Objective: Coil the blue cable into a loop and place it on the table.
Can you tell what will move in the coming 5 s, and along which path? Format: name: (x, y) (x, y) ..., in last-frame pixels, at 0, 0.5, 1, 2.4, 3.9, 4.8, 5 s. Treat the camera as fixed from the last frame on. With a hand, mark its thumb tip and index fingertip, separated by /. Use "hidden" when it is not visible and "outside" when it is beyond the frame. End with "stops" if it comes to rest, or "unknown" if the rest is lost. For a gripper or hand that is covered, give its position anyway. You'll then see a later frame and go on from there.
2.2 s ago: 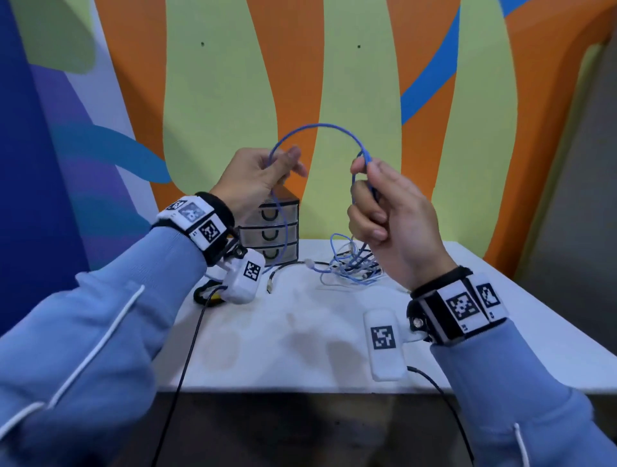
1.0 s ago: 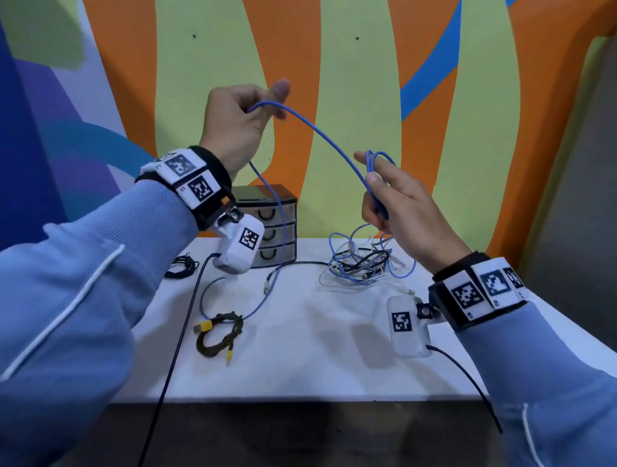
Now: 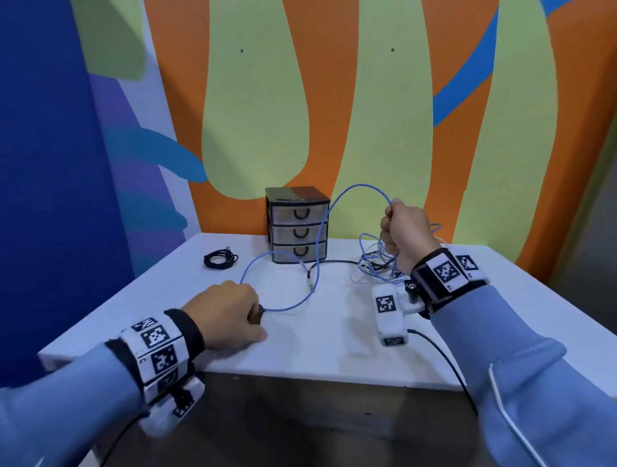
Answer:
blue ethernet cable: (355, 186) (370, 166) (404, 182) (376, 277) (420, 279) (390, 300) (374, 302)
coiled dark cable with yellow plugs: (256, 313) hidden hidden (181, 320) stops
left hand: (265, 341)/(245, 330) (270, 261)/(253, 252) (326, 193)/(321, 220) (352, 260)/(353, 276) (360, 315)/(363, 315) (355, 294)/(341, 238) (378, 284)/(378, 281)
right hand: (396, 204)/(391, 213) (412, 191)/(413, 203) (456, 164)/(445, 181) (409, 239)/(364, 234) (436, 238)/(423, 235) (416, 254)/(443, 285) (396, 255)/(425, 285)

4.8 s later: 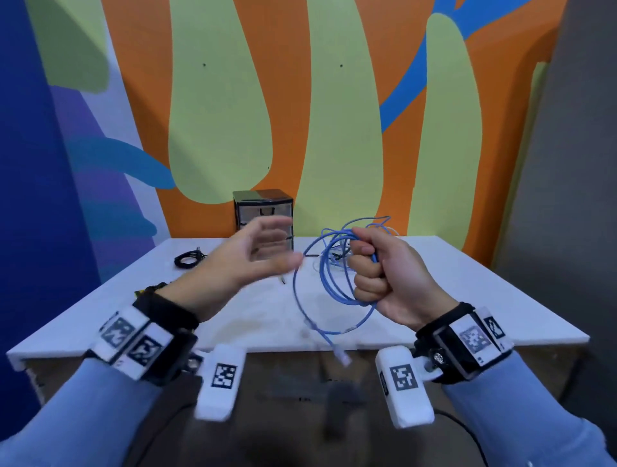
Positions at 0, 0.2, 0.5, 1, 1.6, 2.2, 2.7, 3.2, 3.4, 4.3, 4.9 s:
blue ethernet cable: (335, 270) (323, 272) (332, 269) (332, 270) (318, 261) (347, 260) (349, 249) (333, 251) (332, 255) (337, 254) (347, 243)
left hand: (298, 256)/(294, 222) (326, 258)/(327, 257) (323, 237)/(301, 268) (291, 242)/(299, 240) (313, 274)/(318, 227) (282, 247)/(297, 245) (287, 248)/(293, 236) (318, 257)/(316, 255) (305, 256)/(317, 242) (293, 268)/(317, 258) (329, 246)/(318, 282)
right hand: (355, 231)/(374, 252) (337, 231)/(358, 252) (348, 222)/(347, 250) (352, 226)/(369, 254) (343, 226)/(344, 252) (365, 222)/(357, 253) (382, 215)/(373, 235) (363, 222)/(344, 251) (359, 225)/(349, 257) (371, 232)/(357, 256) (384, 216)/(366, 246)

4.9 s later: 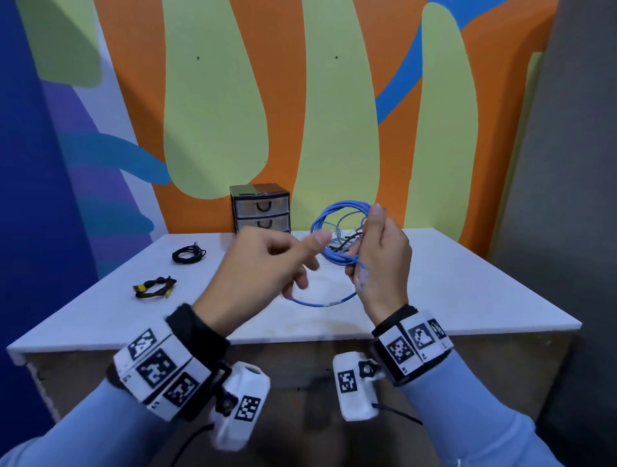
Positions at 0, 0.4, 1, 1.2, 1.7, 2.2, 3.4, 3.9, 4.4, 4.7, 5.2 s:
blue ethernet cable: (342, 233) (355, 236) (325, 237) (316, 238) (319, 247) (348, 244) (333, 254) (330, 259) (333, 246) (333, 252) (325, 258)
left hand: (324, 236)/(313, 271) (331, 285)/(326, 295) (322, 271)/(336, 249) (333, 268)/(332, 256) (338, 273)/(317, 274) (287, 301)/(282, 295) (316, 262)/(308, 264) (317, 266)/(321, 253) (277, 250)/(277, 240) (284, 244)/(260, 223) (308, 261)/(303, 250)
right hand: (378, 206)/(361, 236) (394, 215)/(373, 240) (354, 224)/(331, 249) (350, 223)/(338, 256) (355, 222)/(346, 248) (376, 218)/(367, 235) (365, 218)/(354, 247) (361, 223)/(357, 254) (377, 220)/(365, 243) (373, 223)/(361, 248) (352, 216)/(342, 247)

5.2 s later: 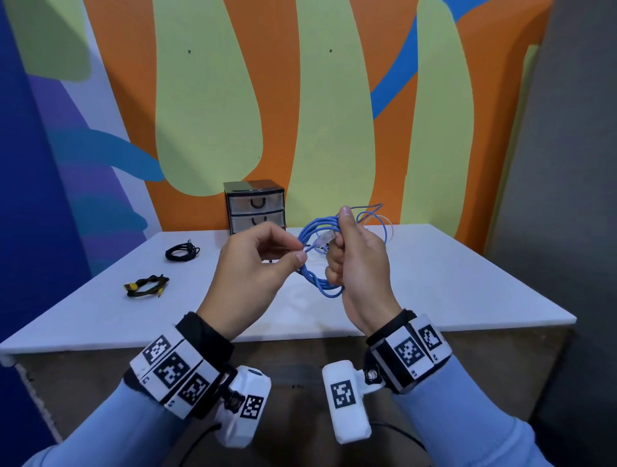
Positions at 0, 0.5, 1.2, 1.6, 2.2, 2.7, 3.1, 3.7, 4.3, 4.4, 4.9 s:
blue ethernet cable: (318, 254) (310, 260) (283, 232) (262, 231) (291, 243) (293, 240) (300, 250) (314, 263) (297, 280) (296, 279) (276, 254)
left hand: (300, 257)/(295, 246) (295, 252)/(300, 230) (268, 237)/(263, 213) (246, 234)/(239, 214) (277, 245)/(268, 222) (278, 247)/(272, 216) (282, 253)/(280, 220) (309, 257)/(297, 236) (288, 232)/(290, 235) (287, 235)/(290, 238) (264, 257)/(259, 238)
right hand: (345, 211)/(335, 243) (315, 232)/(325, 245) (321, 255)/(333, 222) (322, 263)/(318, 263) (334, 248)/(347, 230) (332, 244)/(329, 238) (321, 261)/(308, 250) (322, 235)/(318, 227) (310, 246)/(295, 244) (310, 246)/(296, 244) (292, 229)/(287, 228)

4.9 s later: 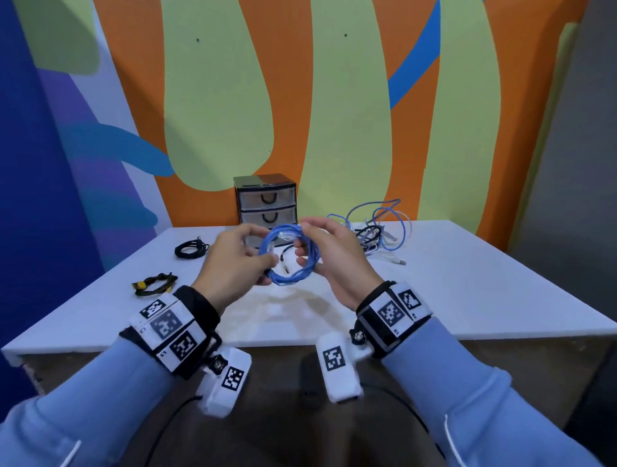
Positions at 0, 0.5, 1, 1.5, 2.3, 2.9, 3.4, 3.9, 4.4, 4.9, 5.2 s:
blue ethernet cable: (288, 254) (263, 237) (277, 218) (293, 207) (292, 215) (289, 217) (289, 223) (286, 227) (279, 233) (284, 226) (286, 227)
left hand: (276, 257)/(269, 236) (251, 241)/(249, 226) (266, 229)/(266, 215) (284, 210)/(284, 195) (284, 217)/(288, 205) (281, 220)/(291, 212) (295, 210)/(289, 210) (286, 214)/(284, 212) (284, 214)/(281, 210) (280, 212)/(276, 211) (278, 231)/(276, 224)
right hand: (306, 227)/(300, 226) (288, 241)/(288, 240) (297, 212)/(293, 211) (320, 211)/(316, 213) (310, 218)/(300, 208) (308, 210)/(294, 202) (299, 221)/(293, 210) (300, 224)/(284, 216) (295, 228)/(281, 222) (300, 221)/(295, 218) (301, 221)/(295, 217)

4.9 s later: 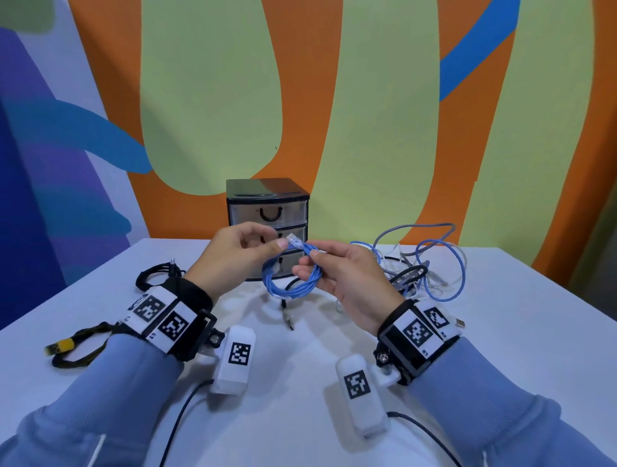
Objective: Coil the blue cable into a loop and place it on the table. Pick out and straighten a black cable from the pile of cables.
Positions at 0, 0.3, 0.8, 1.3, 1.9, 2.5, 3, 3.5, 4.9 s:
blue ethernet cable: (292, 271) (295, 272) (215, 293) (192, 309) (179, 300) stops
black cable with metal plug: (289, 287) (289, 287) (289, 287) (289, 287) (371, 278) (351, 217) (352, 228) (377, 241) (377, 204)
tangled bunch of cables: (413, 269) (413, 269) (413, 269) (424, 276) (410, 261) (386, 261) (377, 262) (383, 269) (361, 270)
left hand: (286, 238)/(281, 235) (281, 264)/(280, 254) (200, 274)/(201, 267) (198, 277)/(166, 280) (341, 284)/(337, 276) (302, 195)/(301, 208) (299, 212)/(297, 222) (368, 250)/(372, 246) (302, 196)/(304, 203)
right hand: (315, 254)/(306, 247) (315, 253)/(307, 245) (339, 285)/(354, 269) (366, 272)/(372, 277) (367, 299)/(365, 291) (375, 253)/(377, 249) (377, 244)/(372, 246) (372, 263)/(358, 215) (398, 217)/(392, 213)

